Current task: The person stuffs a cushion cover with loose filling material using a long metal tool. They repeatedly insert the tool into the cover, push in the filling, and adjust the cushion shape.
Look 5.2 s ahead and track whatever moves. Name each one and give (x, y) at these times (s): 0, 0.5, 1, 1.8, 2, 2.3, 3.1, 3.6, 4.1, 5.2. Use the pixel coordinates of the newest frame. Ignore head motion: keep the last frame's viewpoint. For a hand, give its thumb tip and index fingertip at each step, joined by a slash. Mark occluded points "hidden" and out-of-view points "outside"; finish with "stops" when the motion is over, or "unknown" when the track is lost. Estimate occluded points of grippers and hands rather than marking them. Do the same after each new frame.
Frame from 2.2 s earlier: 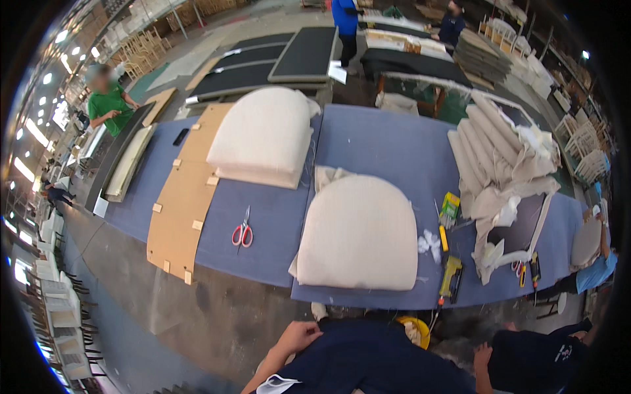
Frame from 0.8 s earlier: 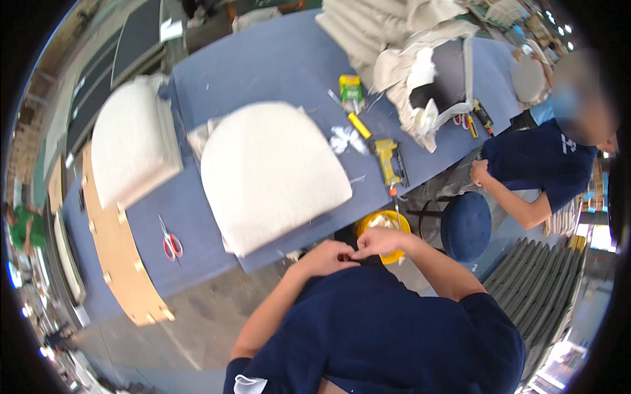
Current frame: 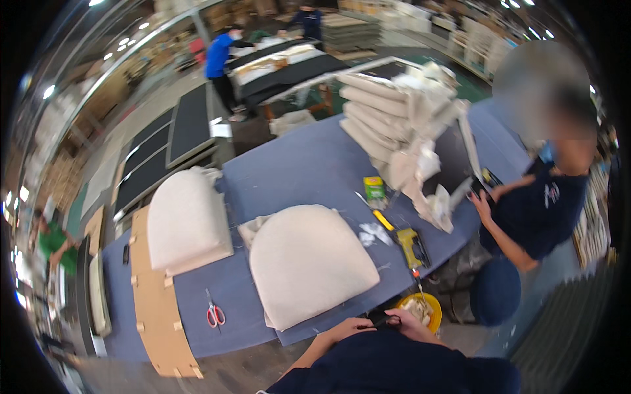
left hand: (374, 331)/(369, 333) (380, 324)/(376, 325) (369, 328)/(368, 328) (368, 329)/(371, 326) (368, 328)/(360, 330) (368, 334)/(371, 330) (360, 342)/(351, 342) (355, 341)/(351, 348) (355, 337)/(351, 333) (343, 321)/(348, 320)
right hand: (385, 310)/(393, 315) (379, 315)/(394, 319) (392, 300)/(393, 304) (369, 323)/(380, 322) (371, 315)/(370, 320) (384, 314)/(384, 317) (382, 315)/(387, 317) (382, 321)/(390, 322) (383, 320)/(389, 320) (378, 285)/(373, 292)

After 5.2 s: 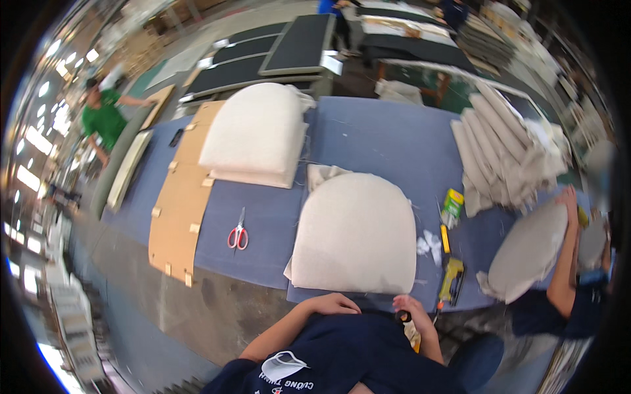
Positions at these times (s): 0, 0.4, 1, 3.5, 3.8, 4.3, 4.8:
left hand: (355, 313)/(358, 312) (299, 314)/(303, 311) (294, 318)/(293, 313) (82, 302)/(50, 252) (303, 281)/(295, 276) (297, 261)/(290, 245) (280, 244)/(276, 232)
right hand: (404, 297)/(395, 300) (384, 328)/(381, 328) (388, 318)/(388, 315) (546, 165)/(547, 146) (428, 267)/(435, 262) (433, 235)/(429, 223) (439, 213)/(416, 210)

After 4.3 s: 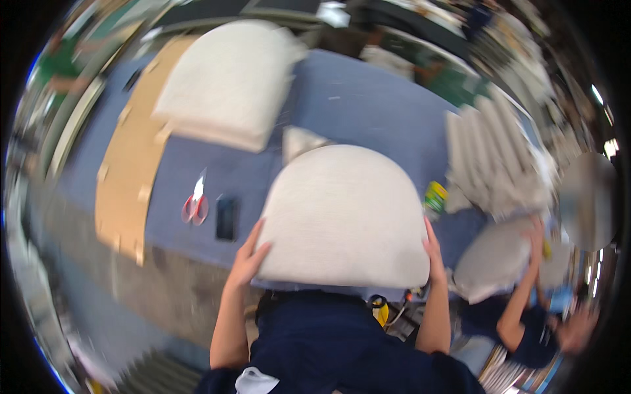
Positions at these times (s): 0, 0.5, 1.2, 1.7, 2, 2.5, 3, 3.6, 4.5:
beige fabric-covered seat cushion: (345, 217) (332, 212) (341, 215) (347, 240) (339, 236) (349, 257) (396, 228) (364, 244) (360, 266)
left hand: (270, 244)/(261, 221) (260, 234)/(255, 218) (393, 295)/(397, 289) (359, 293)/(355, 250) (402, 330)/(408, 296) (302, 263)/(293, 226) (294, 235)/(323, 206) (423, 322)/(440, 293) (413, 333)/(437, 287)
right hand: (427, 237)/(420, 219) (475, 247)/(447, 231) (414, 290)/(443, 257) (401, 319)/(441, 285) (425, 315)/(462, 285) (444, 333)/(456, 293) (474, 316)/(476, 295) (429, 319)/(461, 306) (422, 326)/(431, 323)

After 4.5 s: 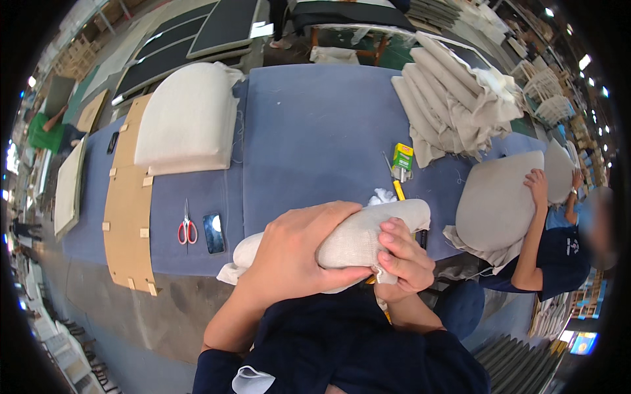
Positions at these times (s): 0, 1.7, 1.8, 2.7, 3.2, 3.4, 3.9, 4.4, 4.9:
beige fabric-covered seat cushion: (340, 241) (346, 270) (344, 271) (350, 269) (357, 255) (359, 250) (355, 261) (356, 258) (343, 269)
grey smartphone: (214, 233) (214, 233) (214, 233) (243, 194) (200, 191) (192, 187) (257, 184) (259, 146) (253, 141)
left hand: (361, 270)/(359, 208) (202, 231)/(198, 229) (200, 234)/(195, 232) (241, 192)/(242, 188) (203, 184)/(200, 182) (190, 186)/(190, 185) (257, 177)/(250, 171) (272, 163)/(251, 145) (271, 189)/(280, 175)
right hand: (371, 260)/(374, 252) (418, 289)/(426, 275) (416, 292)/(423, 279) (416, 281)/(427, 269) unknown

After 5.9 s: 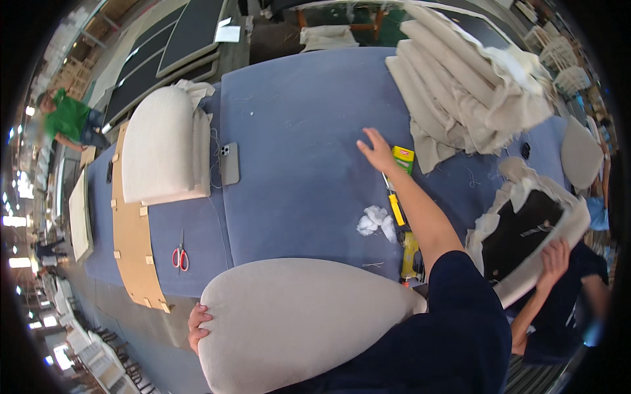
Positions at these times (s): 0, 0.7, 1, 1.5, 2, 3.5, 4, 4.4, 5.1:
beige fabric-covered seat cushion: (301, 317) (289, 318) (288, 319) (288, 320) (294, 337) (263, 351) (325, 324) (308, 330) (287, 349)
yellow-handled long screwdriver: (392, 198) (392, 198) (392, 198) (392, 198) (392, 198) (392, 198) (393, 194) (378, 194) (376, 140)
tuft of white fiber filling: (382, 220) (382, 220) (382, 220) (382, 220) (382, 220) (382, 220) (382, 220) (382, 220) (338, 207)
left hand: (207, 340)/(207, 331) (184, 328)/(190, 316) (186, 334)/(191, 321) (186, 335)/(191, 319) (185, 377)/(185, 370) (212, 388)/(189, 377) (318, 359)/(323, 339) (268, 370)/(270, 348) (202, 377)/(216, 356)
right hand: (360, 143)/(367, 129) (310, 116)/(318, 101) (296, 167)/(286, 154) (313, 166)/(310, 150) (306, 181)/(300, 164) (341, 364)/(329, 331) (396, 213)/(403, 204) (385, 208)/(395, 200) (364, 184)/(369, 185)

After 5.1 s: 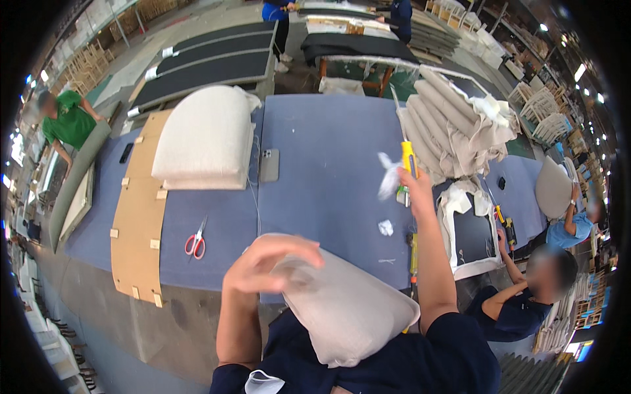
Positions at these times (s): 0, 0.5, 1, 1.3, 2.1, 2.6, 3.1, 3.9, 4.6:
beige fabric-covered seat cushion: (340, 300) (347, 292) (347, 292) (347, 292) (349, 266) (343, 266) (330, 275) (312, 286) (293, 297)
yellow-handled long screwdriver: (406, 144) (272, 157) (329, 197) (266, 182) (312, 160) (292, 208) (266, 246) (185, 305) (206, 270)
tuft of white fiber filling: (388, 174) (331, 217) (362, 177) (330, 161) (344, 158) (318, 206) (291, 237) hidden hidden
small ball of white fiber filling: hidden hidden hidden (371, 176) hidden hidden (298, 224) stops
left hand: (290, 290)/(317, 256) (304, 152)/(313, 160) (352, 191)/(342, 201) (323, 173)/(328, 181) (341, 163)/(333, 168) (315, 209)/(305, 214) (287, 244)/(282, 251) (216, 292)/(219, 298) (224, 256)/(227, 268)
right hand: (397, 172)/(397, 177) (334, 205)/(335, 206) (362, 173)/(359, 170) (373, 169)/(366, 172) (383, 295)/(392, 253) (389, 271)/(386, 227) (359, 293)/(339, 265) (407, 216)/(393, 222) (315, 247)/(315, 245)

